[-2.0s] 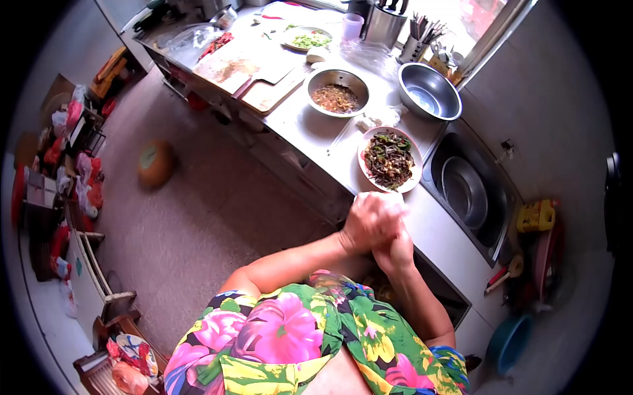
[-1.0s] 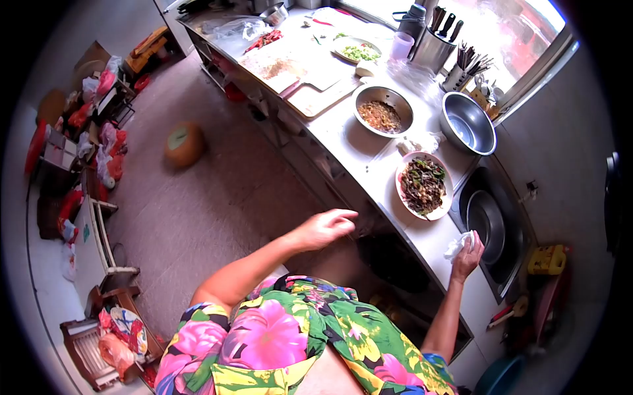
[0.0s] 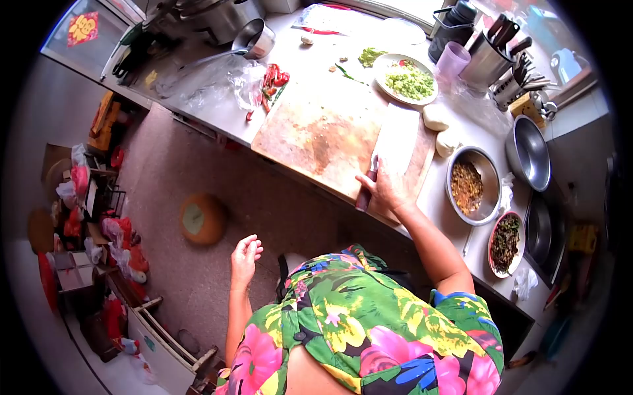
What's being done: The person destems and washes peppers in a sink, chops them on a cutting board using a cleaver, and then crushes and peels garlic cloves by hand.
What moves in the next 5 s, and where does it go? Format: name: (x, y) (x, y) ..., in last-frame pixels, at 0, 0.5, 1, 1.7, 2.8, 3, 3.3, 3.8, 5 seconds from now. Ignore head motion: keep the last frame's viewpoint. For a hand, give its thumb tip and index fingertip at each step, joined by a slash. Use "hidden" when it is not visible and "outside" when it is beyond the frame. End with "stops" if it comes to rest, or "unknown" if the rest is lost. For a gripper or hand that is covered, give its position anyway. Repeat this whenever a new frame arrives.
cleaver with dark red handle: (394, 146) (394, 144) (366, 113) (342, 144) (428, 126) (388, 119) (382, 114) (379, 137) hidden
left hand: (253, 242)/(256, 236) (272, 140)/(278, 136) (293, 115)/(297, 108) (313, 117)/(310, 98) (405, 46)/(407, 47) (360, 46)/(363, 46) (356, 122)/(360, 114) (361, 84)/(363, 82) (134, 136)/(135, 131)
right hand: (360, 177)/(379, 163) (384, 186)/(400, 168) (371, 147)/(375, 132) (334, 176)/(333, 183) (415, 163)/(411, 165) (389, 167)/(400, 149) (384, 154)/(377, 158) (373, 185)/(384, 166) (265, 15)/(272, 14)

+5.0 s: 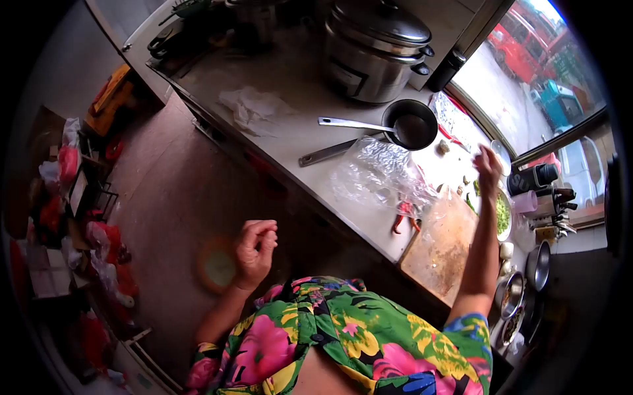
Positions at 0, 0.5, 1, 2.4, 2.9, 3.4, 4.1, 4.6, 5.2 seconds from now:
left hand: (271, 233)/(273, 224) (186, 149)/(186, 141) (297, 3)/(303, 6) (329, 4)/(332, 6) (321, 1)/(324, 4) (201, 91)/(207, 91) (124, 127)/(127, 126) (123, 60)/(130, 59) (172, 17)/(177, 19)
right hand: (481, 150)/(478, 145) (410, 69)/(405, 69) (437, 56)/(433, 58) (432, 57)/(430, 58) (432, 68)/(423, 65) (363, 105)/(350, 97) (329, 81)/(324, 78) (247, 59)/(245, 58) (217, 125)/(221, 123)

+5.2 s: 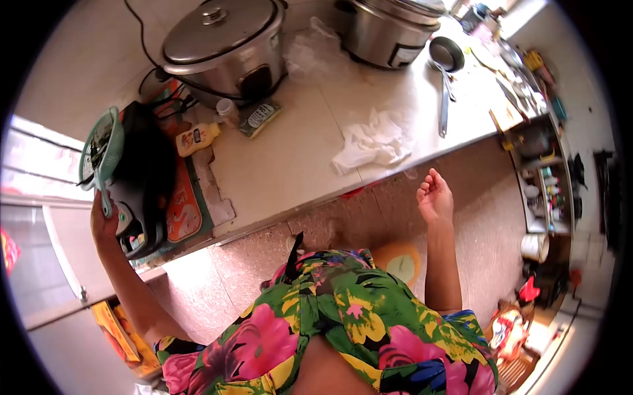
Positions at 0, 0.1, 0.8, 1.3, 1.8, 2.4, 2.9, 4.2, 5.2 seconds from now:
teal plastic colander with handle: (101, 149) (101, 146) (324, 141) (326, 132) stops
crumpled white plastic bag: (373, 143) (373, 143) (373, 143) (395, 129) (406, 91) (406, 111) stops
bunch of green peppers: hidden hidden hidden hidden hidden hidden (341, 123) (306, 147) (345, 154)
left hand: (96, 196)/(104, 190) (97, 191)/(100, 188) (301, 211)/(300, 197) (293, 186)/(296, 180) (297, 187)/(298, 180) (287, 151)/(281, 143) (302, 154)/(296, 143) (317, 142)/(314, 140) (359, 159)/(359, 143)
right hand: (437, 174)/(432, 170) (436, 184)/(430, 180) (446, 173)/(440, 173) (372, 151)/(378, 130) (403, 97)/(413, 94) (356, 110)/(352, 102) (355, 126)/(359, 119) (338, 120)/(346, 113) (374, 122)/(370, 126)

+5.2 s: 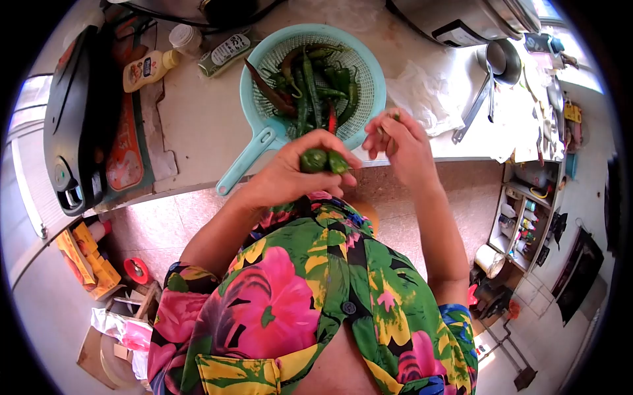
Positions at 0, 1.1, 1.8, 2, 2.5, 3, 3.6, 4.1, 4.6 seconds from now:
bunch of green peppers: (322, 161) (334, 154) (307, 141) (304, 147) (258, 125) (274, 103) (482, 185) (528, 200) (518, 186)
left hand: (341, 178)/(350, 149) (345, 166)/(339, 138) (320, 151)/(314, 132) (323, 162)/(321, 140) (262, 127)/(278, 98) (289, 103)/(291, 79) (488, 191)/(485, 168) (532, 207)/(531, 192) (522, 196)/(519, 175)
right hand: (386, 118)/(377, 121) (360, 139)/(360, 147) (333, 138)/(339, 132) (334, 134)/(336, 145) (333, 63)/(336, 63) (353, 70)/(354, 82) (494, 185)/(497, 189) (527, 210)/(523, 214) (517, 191)/(512, 192)

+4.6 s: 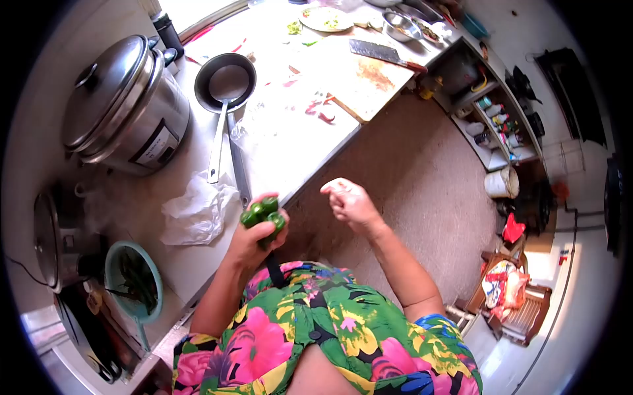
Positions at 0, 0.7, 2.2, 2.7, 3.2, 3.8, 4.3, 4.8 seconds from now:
bunch of green peppers: (263, 216) (174, 320) (423, 137) (465, 68) (463, 47) (446, 16) (439, 10) (414, 5)
left hand: (270, 226)/(274, 192) (174, 325)/(168, 300) (427, 137)/(417, 124) (470, 71)/(461, 61) (461, 42)/(461, 44) (442, 11)/(443, 12) (435, 6)/(436, 7) (411, 0)/(409, 3)
right hand: (331, 184)/(325, 194) (161, 282)/(170, 277) (440, 156)/(430, 163) (463, 93)/(461, 97) (476, 113)/(477, 115) (464, 48)/(462, 51) (443, 37)/(440, 34) (431, 1)/outside

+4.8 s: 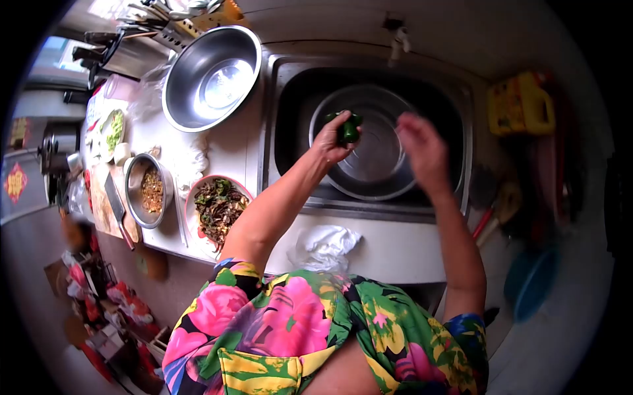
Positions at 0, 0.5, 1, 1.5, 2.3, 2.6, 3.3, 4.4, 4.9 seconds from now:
bunch of green peppers: (345, 127) (357, 99) (377, 91) (365, 74) (365, 87) (371, 78) (371, 86) (364, 89) (375, 82)
left hand: (338, 111)/(341, 114) (357, 88)/(362, 91) (374, 83)/(382, 85) (377, 70)/(374, 73) (356, 77)/(368, 80) (358, 71)/(368, 69) (363, 74)/(370, 74) (360, 73)/(376, 75) (372, 66)/(383, 67)
right hand: (382, 156)/(381, 135) (405, 45)/(402, 43) (399, 77)/(394, 80) (369, 67)/(375, 68) (368, 69)/(373, 72) (373, 76)/(374, 75) (365, 84)/(372, 74) (379, 74)/(378, 69) (401, 57)/(400, 43)

